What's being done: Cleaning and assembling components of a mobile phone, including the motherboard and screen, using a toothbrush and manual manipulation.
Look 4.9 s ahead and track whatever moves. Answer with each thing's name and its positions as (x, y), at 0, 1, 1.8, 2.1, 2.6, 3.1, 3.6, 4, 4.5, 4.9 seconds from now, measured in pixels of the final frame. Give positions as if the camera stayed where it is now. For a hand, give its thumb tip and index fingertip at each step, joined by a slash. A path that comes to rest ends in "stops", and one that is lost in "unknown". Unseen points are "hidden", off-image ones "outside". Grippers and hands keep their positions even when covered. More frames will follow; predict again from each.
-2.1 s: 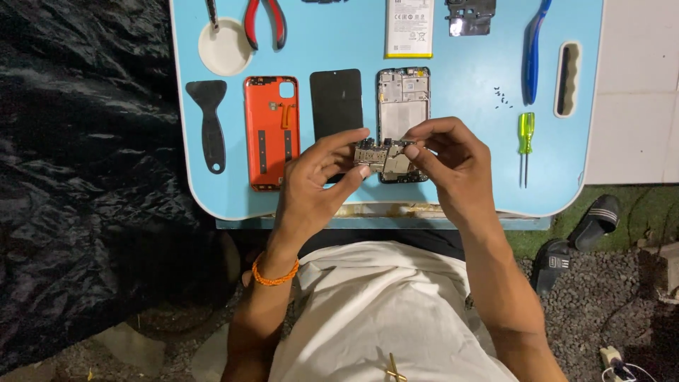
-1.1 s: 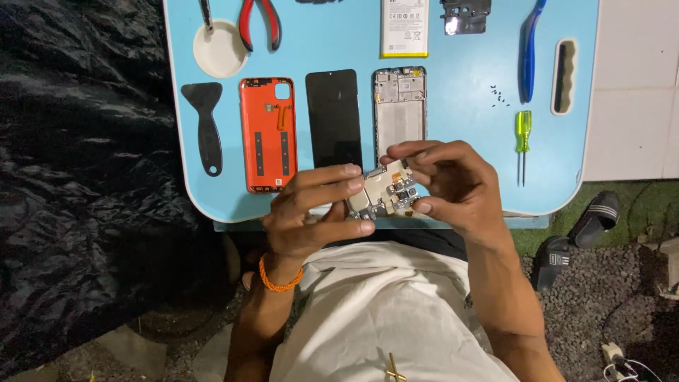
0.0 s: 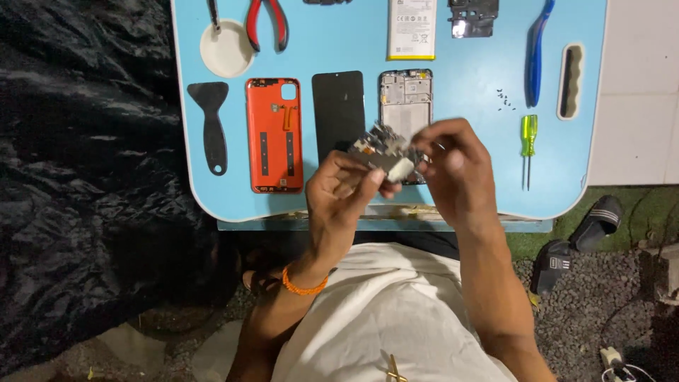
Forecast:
phone motherboard: (388, 154) (407, 169) (408, 171) (406, 171) (406, 173) (407, 173) (407, 171) (406, 169) stops
left hand: (380, 172)/(375, 167) (403, 200)/(398, 131) (403, 206)/(403, 144) (401, 203)/(399, 144) (405, 205)/(400, 146) (403, 205)/(400, 147) (400, 201)/(403, 146) (393, 194)/(399, 145) stops
right hand: (453, 155)/(426, 135) (445, 160)/(443, 154) (414, 188)/(395, 167) (422, 185)/(407, 170) (434, 184)/(413, 167) (431, 187)/(412, 168) (425, 190)/(402, 171) (412, 184)/(407, 179) (404, 193)/(398, 187) (399, 189)/(407, 184)

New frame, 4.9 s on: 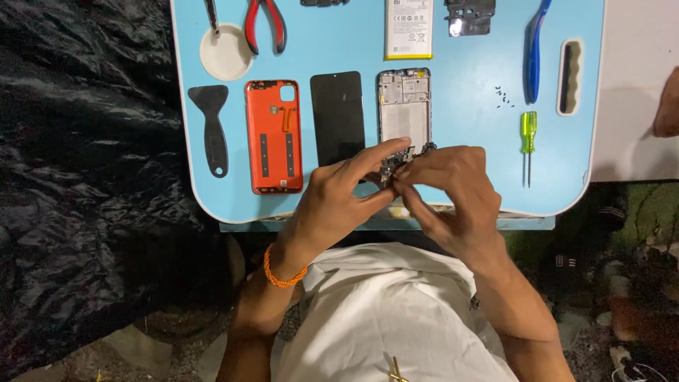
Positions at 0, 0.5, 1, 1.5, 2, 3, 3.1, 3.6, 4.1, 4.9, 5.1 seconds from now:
phone motherboard: (404, 162) (406, 160) (405, 161) (399, 154) (391, 139) (385, 147) (385, 148) (385, 149) (396, 153) stops
blue toothbrush: (535, 38) (535, 38) (535, 38) (535, 38) (535, 36) (445, 164) (442, 164) (450, 163) (445, 167) (455, 165) (456, 166)
left hand: (391, 193)/(400, 141) (399, 192)/(402, 134) (393, 177)/(400, 134) (378, 168)/(388, 127) (374, 160)/(380, 117) (368, 165)/(375, 121) (368, 166)/(376, 123) (369, 169)/(376, 124) (373, 170)/(385, 123) (379, 174)/(389, 130) (378, 175)/(387, 129)
right hand: (397, 188)/(404, 182) (415, 185)/(409, 163) (418, 174)/(404, 162) (485, 135)/(488, 130) (527, 50)/(553, 33) (458, 171)/(446, 152) (457, 171)/(444, 155) (464, 169)/(454, 152) (457, 176)/(449, 160) (466, 173)/(461, 162) (463, 177)/(459, 158)

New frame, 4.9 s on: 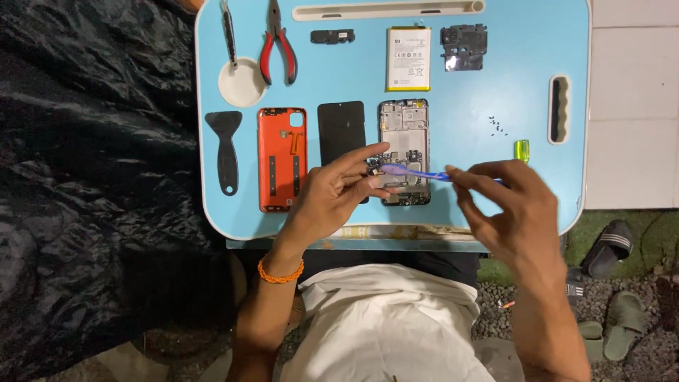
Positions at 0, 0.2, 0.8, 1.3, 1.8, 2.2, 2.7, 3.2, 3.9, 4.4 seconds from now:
blue toothbrush: (447, 177) (447, 177) (442, 181) (436, 184) (445, 182) (437, 181) (438, 157) (437, 160) (434, 163) (433, 167)
left hand: (378, 186)/(387, 146) (377, 187)/(385, 145) (370, 182)/(382, 145) (370, 182)/(383, 145) (376, 188)/(384, 147) (377, 187)/(389, 147) (371, 177)/(382, 143) (373, 174)/(385, 151) (368, 176)/(378, 153) (370, 172)/(378, 158)
right hand: (459, 187)/(455, 176) (457, 190)/(452, 173) (454, 183)/(445, 181) (447, 185)/(438, 185) (457, 198)/(451, 181) (449, 196)/(439, 175) (422, 180)/(418, 174) (412, 179)/(416, 185) (409, 182)/(414, 186) (407, 183)/(413, 187)

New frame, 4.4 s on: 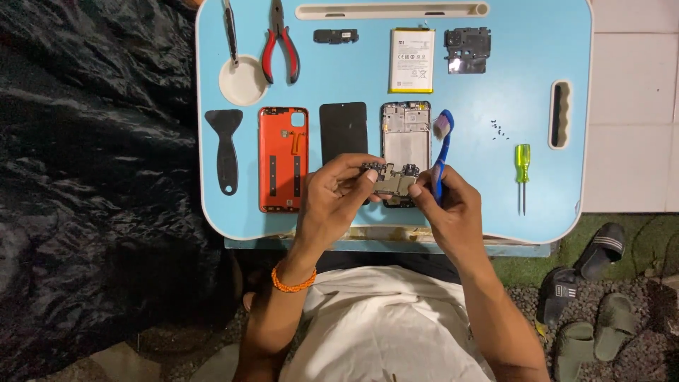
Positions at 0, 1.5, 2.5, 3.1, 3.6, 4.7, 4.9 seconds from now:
phone motherboard: (390, 181) (383, 174) (397, 191) (402, 194) (391, 199) (383, 212) (384, 218)
blue toothbrush: (438, 171) (520, 75) (498, 114) stops
left hand: (375, 175)/(383, 162) (362, 178)/(372, 154) (367, 193)/(378, 162) (383, 232)/(383, 169) (386, 231)/(378, 175) (378, 245)/(374, 192) (383, 253)/(377, 199)
right hand: (410, 186)/(417, 190) (516, 85)/(531, 72) (423, 194)/(423, 196) (435, 194)/(434, 199) (420, 186)/(419, 175) (406, 217)/(397, 207) (410, 222)/(399, 216)

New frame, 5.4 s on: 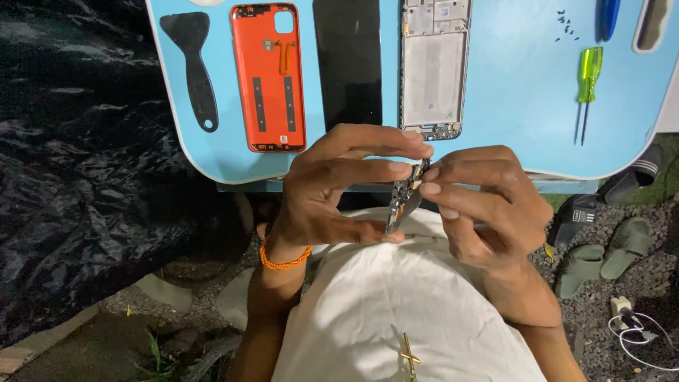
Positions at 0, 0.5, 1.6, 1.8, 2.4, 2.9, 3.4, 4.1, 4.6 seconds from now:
phone motherboard: (407, 194) (408, 195) (408, 194) (409, 194) (414, 195) (421, 173) (417, 170) (425, 152) (399, 160)
left hand: (400, 249)/(402, 178) (399, 252)/(401, 178) (399, 245)/(401, 178) (397, 249)/(402, 174) (399, 248)/(404, 178) (377, 212)/(391, 161) (372, 185)/(383, 164) (394, 186)/(392, 126) (375, 171)/(386, 119)
right hand: (440, 196)/(431, 190) (439, 196)/(429, 192) (424, 205)/(418, 193) (438, 199)/(429, 192) (449, 200)/(435, 188) (452, 171)/(466, 133) (447, 170)/(461, 142) (427, 193)/(428, 204) (413, 217)/(407, 204)

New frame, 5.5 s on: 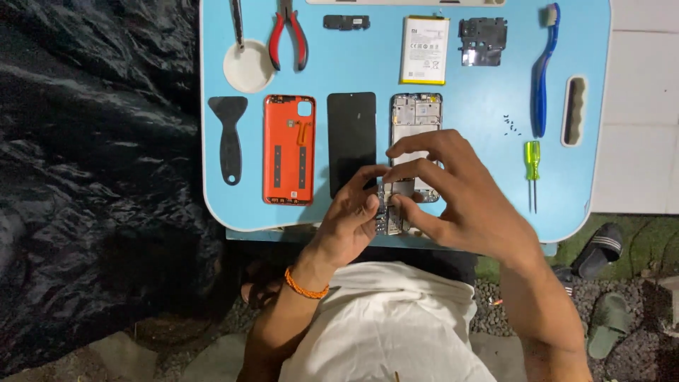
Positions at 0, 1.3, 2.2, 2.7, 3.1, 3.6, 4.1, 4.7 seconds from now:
phone motherboard: (390, 208) (402, 212) (407, 207) (398, 190) (404, 185) (405, 180) (405, 182) (412, 140)
left hand: (377, 202)/(391, 170) (396, 224)/(393, 177) (406, 231)/(406, 186) (406, 205)/(405, 168) (404, 199)/(410, 164) (385, 189)/(391, 159) (384, 195)/(386, 163) (378, 186)/(378, 157)
right hand: (396, 206)/(392, 185) (421, 219)/(408, 225) (421, 222)/(409, 214) (424, 193)/(420, 179) (423, 184)/(427, 174) (432, 177)/(438, 166) (435, 180)/(442, 166) (422, 120)/(424, 108)

